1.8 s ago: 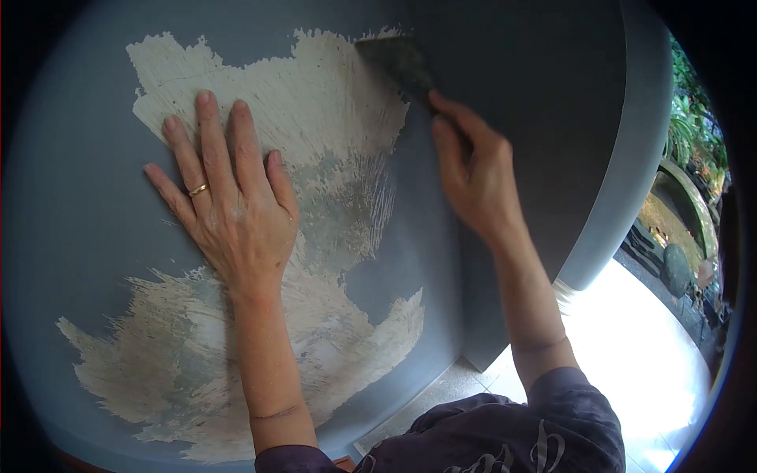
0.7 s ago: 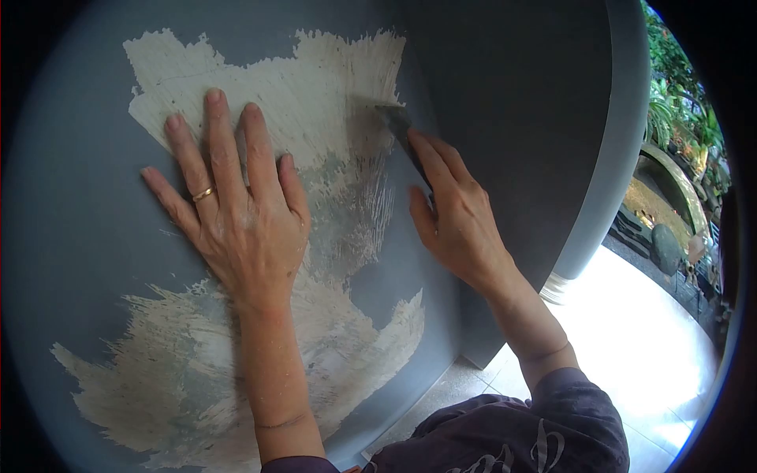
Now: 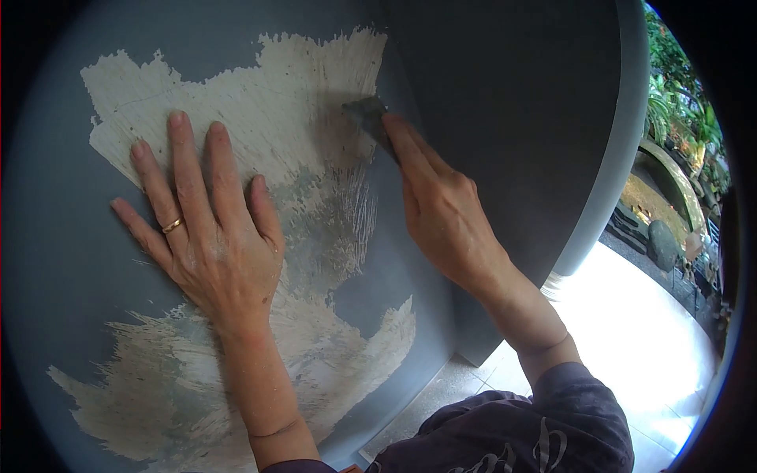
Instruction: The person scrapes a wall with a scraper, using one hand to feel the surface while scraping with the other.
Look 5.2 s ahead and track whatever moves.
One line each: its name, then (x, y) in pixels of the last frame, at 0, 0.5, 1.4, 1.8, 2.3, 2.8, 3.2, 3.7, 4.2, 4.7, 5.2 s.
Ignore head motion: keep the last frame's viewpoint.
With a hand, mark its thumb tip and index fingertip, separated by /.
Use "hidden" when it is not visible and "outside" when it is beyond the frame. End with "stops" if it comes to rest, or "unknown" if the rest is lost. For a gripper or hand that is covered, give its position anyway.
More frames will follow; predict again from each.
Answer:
metal paint scraper: (374, 118) (369, 112) (385, 70) (392, 59) (378, 97) (389, 55) (385, 66) (369, 113) (377, 56) (377, 65) (366, 139)
right hand: (411, 169)/(396, 123) (423, 173)/(402, 115) (417, 119)/(405, 82) (420, 108)/(409, 71) (413, 137)/(399, 97) (422, 110)/(405, 74) (426, 134)/(407, 84) (425, 163)/(402, 117) (430, 116)/(406, 79) (430, 124)/(406, 79) (418, 192)/(397, 141)

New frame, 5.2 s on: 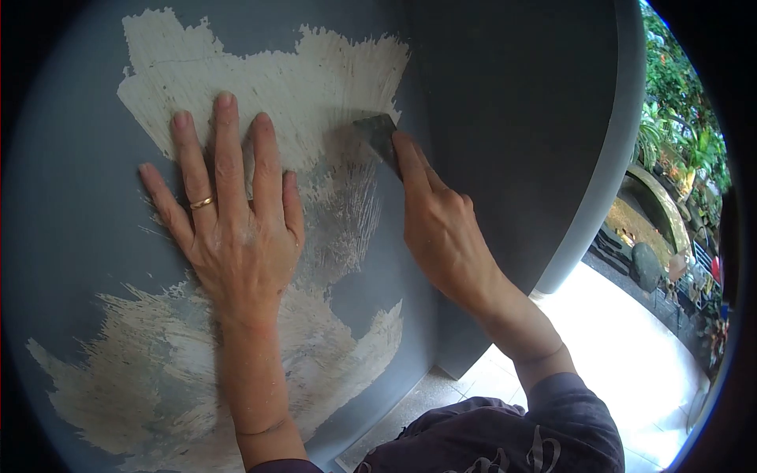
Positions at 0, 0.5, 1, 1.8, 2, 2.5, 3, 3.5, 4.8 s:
metal paint scraper: (383, 138) (395, 107) (385, 130) (408, 87) (404, 103) (388, 119) (405, 82) (384, 123) (397, 95)
right hand: (427, 193)/(412, 143) (433, 173)/(417, 124) (433, 178)/(414, 129) (438, 137)/(427, 98) (435, 153)/(423, 110) (429, 175)/(422, 122) (435, 148)/(426, 105) (425, 174)/(413, 133) (439, 149)/(423, 103)

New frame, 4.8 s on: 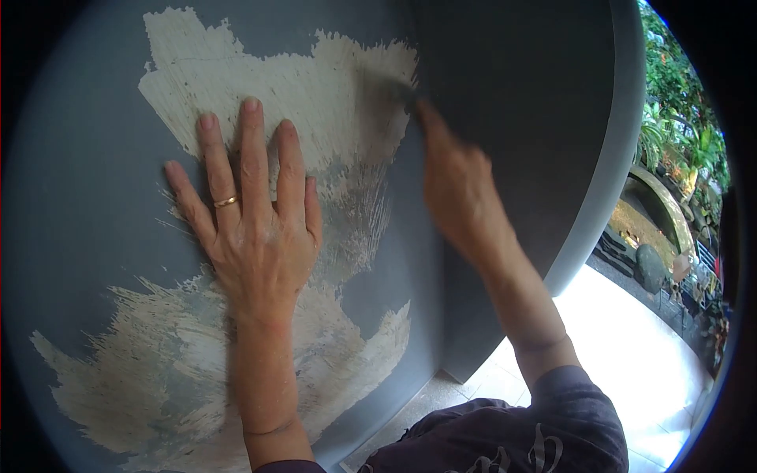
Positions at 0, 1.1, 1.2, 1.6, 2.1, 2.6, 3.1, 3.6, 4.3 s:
metal paint scraper: (407, 98) (405, 100) (407, 84) (414, 75) (404, 100) (424, 82) (414, 102) (422, 87) (410, 97)
right hand: (447, 150)/(432, 106) (446, 147)/(433, 116) (445, 140)/(431, 111) (450, 132)/(432, 99) (446, 141)/(430, 101) (455, 142)/(439, 98) (447, 142)/(435, 107) stops

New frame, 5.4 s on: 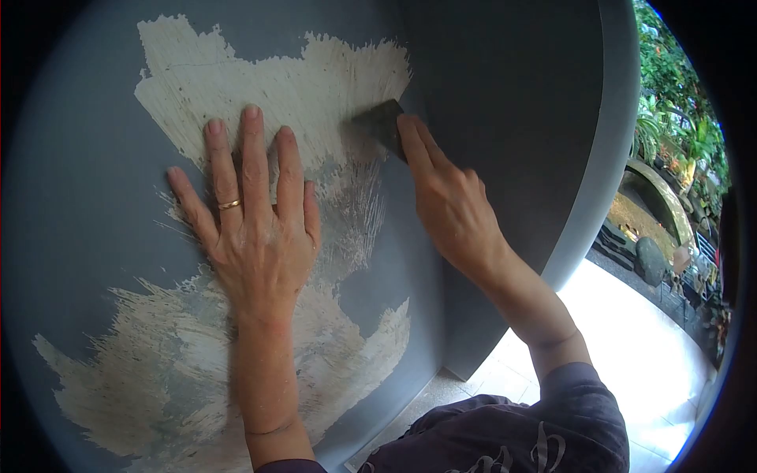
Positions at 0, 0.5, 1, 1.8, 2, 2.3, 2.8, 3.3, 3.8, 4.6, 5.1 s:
metal paint scraper: (387, 127) (380, 162) (410, 108) (386, 139) (407, 97) (412, 92) (388, 138) (406, 111) (400, 120) (401, 121) (406, 109)
right hand: (432, 161)/(421, 113) (424, 202)/(415, 146) (437, 175)/(423, 129) (432, 177)/(412, 130) (441, 161)/(423, 116) (444, 150)/(428, 108) (432, 177)/(416, 130) (438, 168)/(422, 124) (439, 168)/(423, 124) (437, 162)/(426, 120) (440, 169)/(429, 123)

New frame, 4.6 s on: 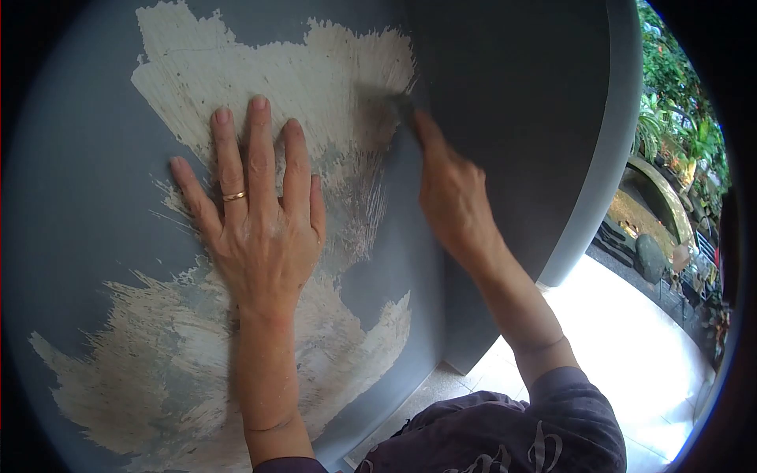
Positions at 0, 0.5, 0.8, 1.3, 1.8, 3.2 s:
metal paint scraper: (405, 110) (410, 97) (416, 85) (395, 117) (403, 107) (397, 117)

